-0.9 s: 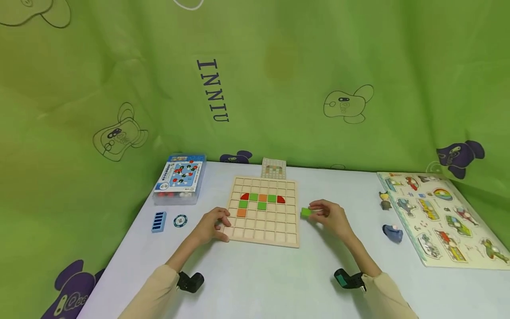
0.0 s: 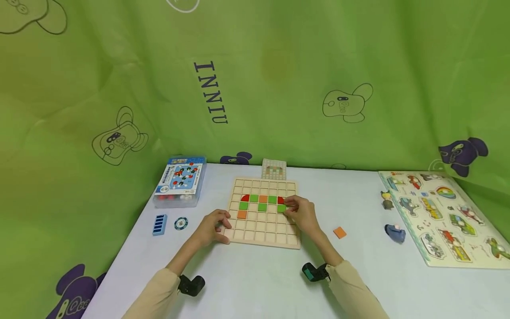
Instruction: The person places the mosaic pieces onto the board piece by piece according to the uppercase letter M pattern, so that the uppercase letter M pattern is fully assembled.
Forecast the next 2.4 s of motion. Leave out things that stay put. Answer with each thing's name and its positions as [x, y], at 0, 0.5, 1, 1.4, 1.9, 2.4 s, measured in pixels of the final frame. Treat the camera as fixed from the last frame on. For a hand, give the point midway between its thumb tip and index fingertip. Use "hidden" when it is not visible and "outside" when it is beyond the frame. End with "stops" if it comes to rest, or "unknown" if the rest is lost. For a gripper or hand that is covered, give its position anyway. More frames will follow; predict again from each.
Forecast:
orange square mosaic tile: [339, 232] [339, 232] [339, 232] [338, 234] [333, 222] [313, 217]
right hand: [284, 208] [286, 207] [341, 237] [340, 233] [339, 223] [317, 218]

